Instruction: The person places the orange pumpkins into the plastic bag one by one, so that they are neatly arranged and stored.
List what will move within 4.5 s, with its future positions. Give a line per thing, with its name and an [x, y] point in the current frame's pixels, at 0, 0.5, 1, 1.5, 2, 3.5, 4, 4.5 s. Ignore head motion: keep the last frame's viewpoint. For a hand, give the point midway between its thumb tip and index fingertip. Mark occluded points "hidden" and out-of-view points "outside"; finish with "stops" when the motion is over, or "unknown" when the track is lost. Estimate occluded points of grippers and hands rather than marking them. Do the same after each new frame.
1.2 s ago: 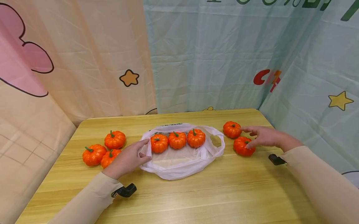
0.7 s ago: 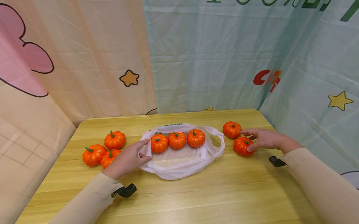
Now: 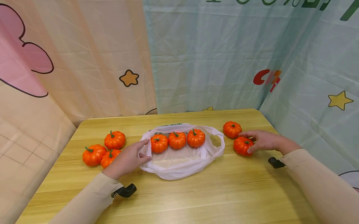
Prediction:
orange pumpkin: [243, 146] [243, 146] [243, 146] [243, 146] [242, 142] [201, 130] [190, 131] [175, 139]
right hand: [242, 144] [243, 145] [243, 145] [243, 145] [242, 141] [200, 130] [189, 130] [174, 138]

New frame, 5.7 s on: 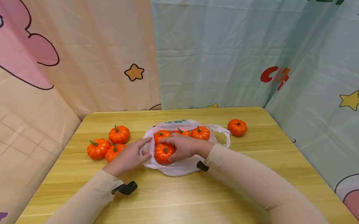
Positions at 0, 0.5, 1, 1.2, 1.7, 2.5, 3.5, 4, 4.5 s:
right hand: [162, 152] [163, 153] [164, 151] [169, 140] [206, 110] [230, 110] [234, 125] stops

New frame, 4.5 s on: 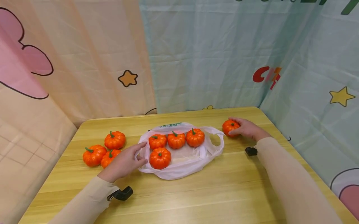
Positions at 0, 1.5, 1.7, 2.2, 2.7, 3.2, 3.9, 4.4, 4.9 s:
orange pumpkin: [231, 128] [231, 123] [229, 120] [218, 118] [202, 127] [186, 139] [179, 152] stops
right hand: [228, 126] [228, 121] [226, 118] [215, 116] [197, 126] [181, 140] [175, 153] [176, 154] [176, 156]

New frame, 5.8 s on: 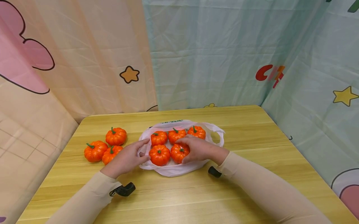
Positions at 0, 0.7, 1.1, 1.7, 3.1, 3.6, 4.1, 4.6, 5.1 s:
orange pumpkin: [96, 151] [96, 151] [96, 151] [96, 151] [96, 151] [95, 151] [92, 150] [89, 139] [114, 129]
left hand: [148, 149] [142, 145] [127, 141] [100, 138] [94, 149] [94, 149] [89, 148] [85, 137] [111, 128]
right hand: [177, 154] [190, 135] [205, 132] [211, 134] [214, 137] stops

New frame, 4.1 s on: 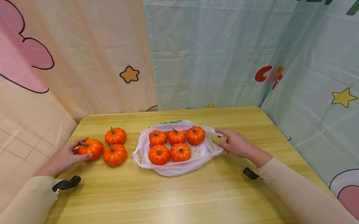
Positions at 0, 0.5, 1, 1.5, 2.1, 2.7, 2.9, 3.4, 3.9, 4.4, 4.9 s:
orange pumpkin: [91, 149] [89, 139] [114, 129] [150, 127] [193, 137] [200, 146] [201, 147] [201, 149] stops
left hand: [88, 147] [85, 137] [111, 128] [148, 126] [192, 137] [201, 144] [202, 145] [201, 148] [200, 149] [199, 145] [172, 134]

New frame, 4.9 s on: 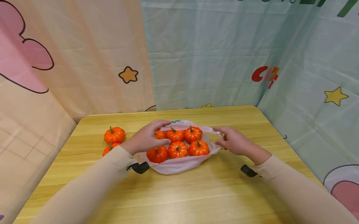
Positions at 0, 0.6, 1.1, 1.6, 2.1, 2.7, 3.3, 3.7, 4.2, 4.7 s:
orange pumpkin: [110, 149] [110, 149] [113, 153] [114, 152] [114, 148] [126, 134] [152, 133] [162, 134] stops
left hand: [170, 133] [123, 143] [116, 151] [115, 152] [115, 147] [126, 134] [152, 133] [163, 135] [166, 136] [166, 135]

